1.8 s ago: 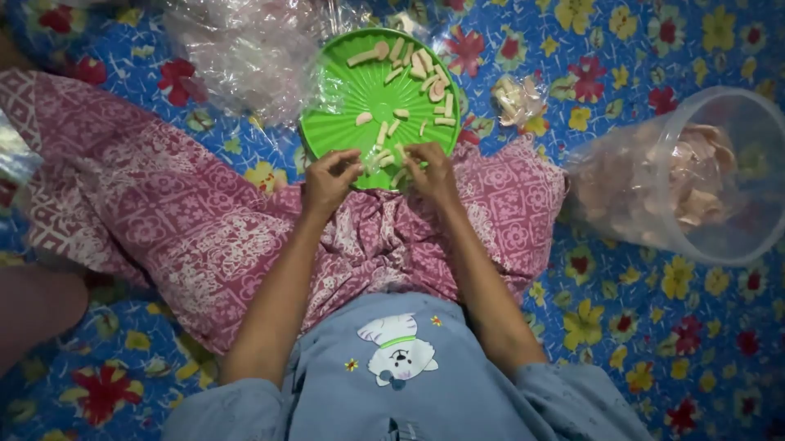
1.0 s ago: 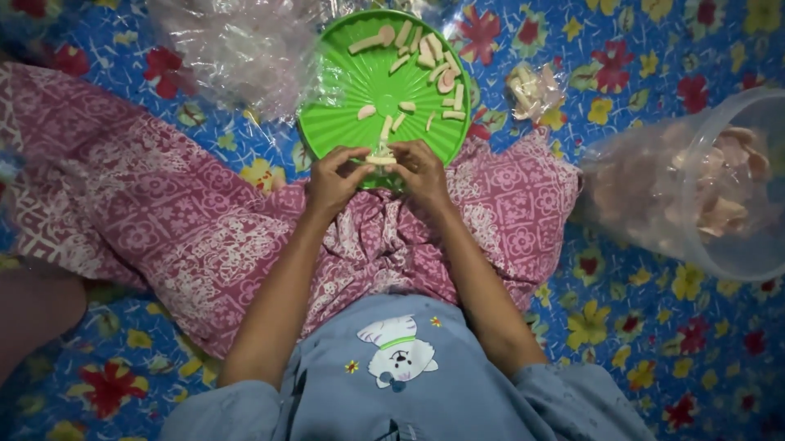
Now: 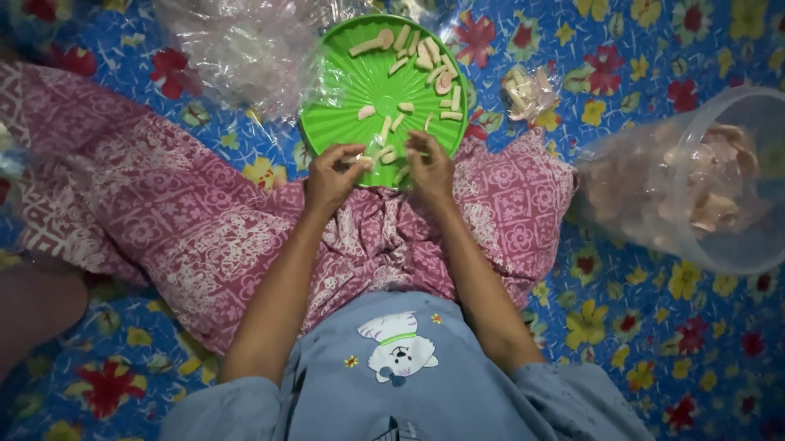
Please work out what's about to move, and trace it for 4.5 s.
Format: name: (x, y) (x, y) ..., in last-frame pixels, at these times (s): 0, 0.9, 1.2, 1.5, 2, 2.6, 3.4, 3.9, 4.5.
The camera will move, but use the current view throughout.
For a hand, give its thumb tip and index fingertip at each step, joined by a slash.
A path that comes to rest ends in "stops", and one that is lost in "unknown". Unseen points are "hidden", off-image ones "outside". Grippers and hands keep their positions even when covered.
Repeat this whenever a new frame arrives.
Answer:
left hand: (370, 169)/(363, 151) (369, 173)/(362, 154) (372, 174)/(366, 154) (373, 172)/(367, 151) (370, 166)/(359, 142) (376, 170)/(366, 146) (379, 183)/(376, 160) (371, 175)/(372, 158) (359, 162)/(353, 143)
right hand: (406, 155)/(405, 135) (391, 173)/(395, 155) (389, 170)/(391, 159) (390, 163)/(392, 154) (391, 159)/(393, 149) (386, 165)/(388, 154) (380, 172)/(384, 161) (381, 168)/(387, 158) (389, 158)/(388, 144)

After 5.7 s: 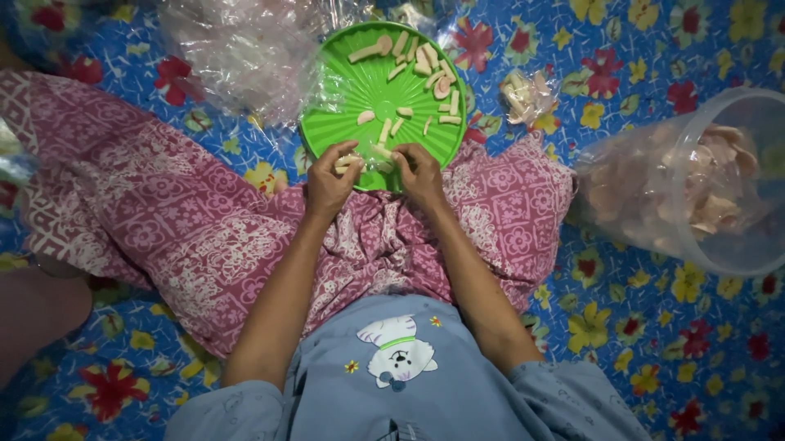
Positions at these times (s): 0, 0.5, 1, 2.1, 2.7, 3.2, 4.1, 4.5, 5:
left hand: (361, 162)/(354, 139) (368, 174)/(362, 147) (371, 180)/(359, 143) (372, 168)/(365, 138) (366, 163)/(359, 134) (370, 175)/(363, 155) (362, 173)/(354, 157) (370, 173)/(360, 157) (368, 164)/(366, 161)
right hand: (392, 157)/(391, 154) (390, 160)/(389, 156) (384, 167)/(383, 159) (384, 158)/(391, 152) (396, 152)/(398, 149) (383, 170)/(396, 149) (379, 171)/(394, 148) (384, 166)/(383, 163) (377, 169)/(377, 163)

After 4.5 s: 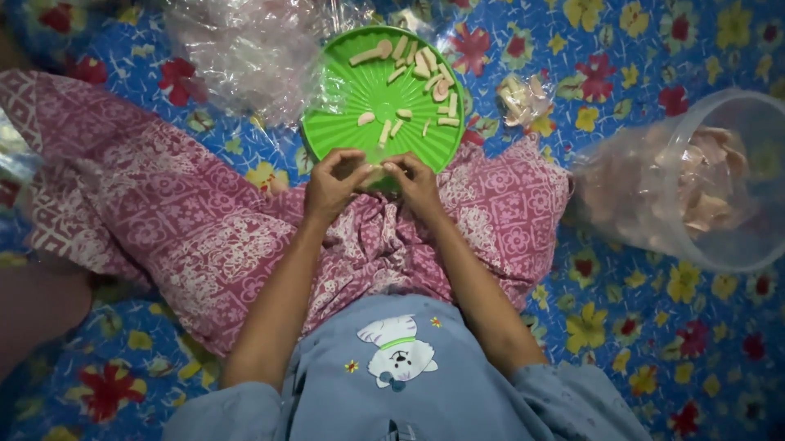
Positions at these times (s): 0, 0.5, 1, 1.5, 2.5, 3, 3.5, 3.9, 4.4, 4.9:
small clear plastic bag of pale sticks: (372, 174) (367, 180) (359, 180) (356, 181) (521, 87) stops
left hand: (370, 174)/(361, 158) (368, 165)/(366, 162) (360, 157)/(359, 164) (347, 151)/(353, 162) (307, 149)/(320, 171) (330, 184)/(325, 224) (308, 175)/(313, 196) (307, 160)/(310, 173) (289, 155)/(310, 171) (292, 158)/(314, 199)
right hand: (384, 167)/(383, 164) (377, 170)/(378, 164) (375, 172)/(379, 171) (371, 175)/(376, 179) (501, 123)/(522, 114) (490, 127)/(495, 117) (370, 108)/(368, 99) (305, 76)/(300, 67) (261, 82)/(237, 46) (235, 52)/(235, 47)

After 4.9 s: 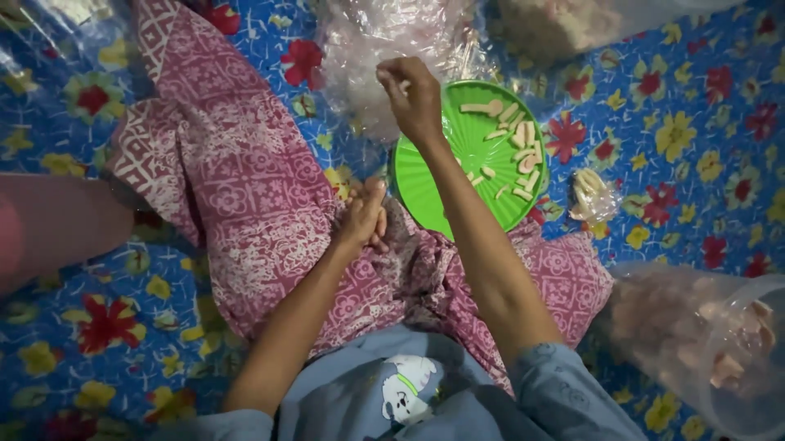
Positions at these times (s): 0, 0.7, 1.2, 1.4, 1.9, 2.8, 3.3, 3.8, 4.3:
small clear plastic bag: (383, 88) (452, 197) (461, 206) (461, 210) (453, 222) (452, 222) (456, 227) (466, 224) (465, 233)
left hand: (378, 184)/(382, 229) (407, 175)/(412, 171) (421, 198)/(408, 179) (436, 208)/(430, 192) (454, 223)/(452, 214) (446, 214)/(444, 216) (451, 225)/(447, 224) (452, 224)/(451, 191) (461, 246)/(463, 220)
right hand: (378, 75)/(379, 71) (464, 203)/(456, 201) (481, 220)/(479, 215) (484, 219)/(483, 213) (449, 221)/(453, 218) (455, 222)/(459, 220) (472, 230)/(461, 224) (480, 233)/(477, 220) (465, 243)/(461, 233)

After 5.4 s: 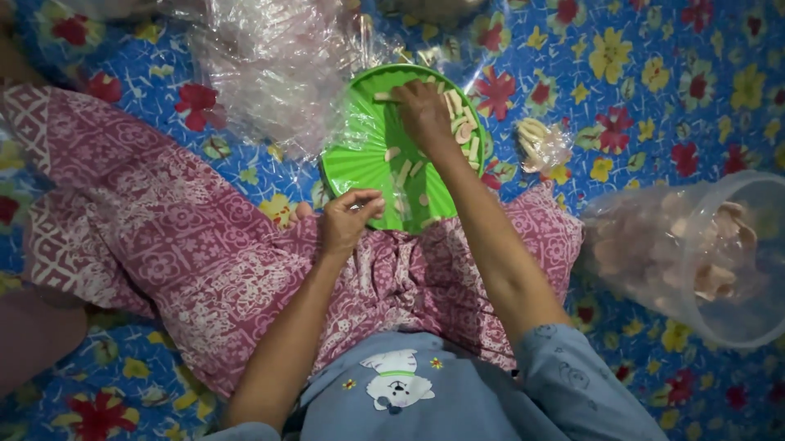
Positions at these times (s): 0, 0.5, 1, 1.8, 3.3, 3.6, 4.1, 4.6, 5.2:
small clear plastic bag: (388, 203) (390, 204) (398, 208) (396, 213) (396, 213) (399, 216) (397, 219) (392, 214) (392, 214)
long pale food strip: (386, 97) (420, 175) (412, 196) (409, 208) (403, 209) (408, 216) (401, 218) (402, 208) (397, 213)
left hand: (378, 204)/(375, 196) (378, 203)/(372, 190) (384, 212)/(381, 199) (389, 217)/(384, 205) (392, 214)/(383, 192) (394, 219)/(384, 195) (397, 222)/(386, 196) (384, 217)/(373, 192) (389, 220)/(378, 193)
right hand: (404, 101)/(394, 92) (426, 187)/(428, 171) (423, 204)/(422, 191) (416, 214)/(415, 203) (411, 215)/(406, 205) (414, 219)/(406, 210) (410, 224)/(402, 218) (413, 211)/(410, 203) (394, 220)/(396, 212)

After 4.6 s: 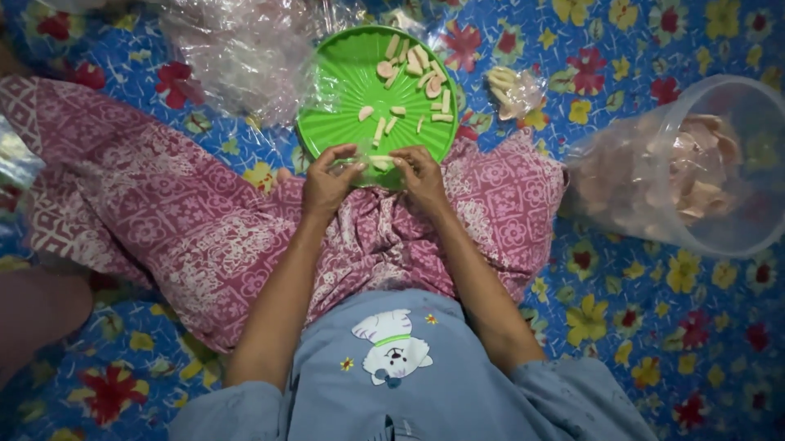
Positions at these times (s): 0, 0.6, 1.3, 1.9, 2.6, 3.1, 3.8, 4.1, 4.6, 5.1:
left hand: (363, 167)/(350, 145) (370, 171)/(356, 145) (365, 166)/(357, 150) (370, 174)/(364, 161) (375, 175)/(369, 167) (372, 167)/(363, 150) (367, 163)/(359, 152) (364, 164)/(357, 152) (369, 169)/(365, 155) (371, 171)/(366, 155)
right hand: (394, 163)/(390, 155) (377, 175)/(378, 167) (383, 168)/(380, 159) (382, 173)/(376, 164) (375, 181)/(378, 168) (389, 173)/(377, 164) (402, 165)/(393, 150) (397, 173)/(393, 167) (393, 167)/(393, 155) (386, 171)/(389, 157)

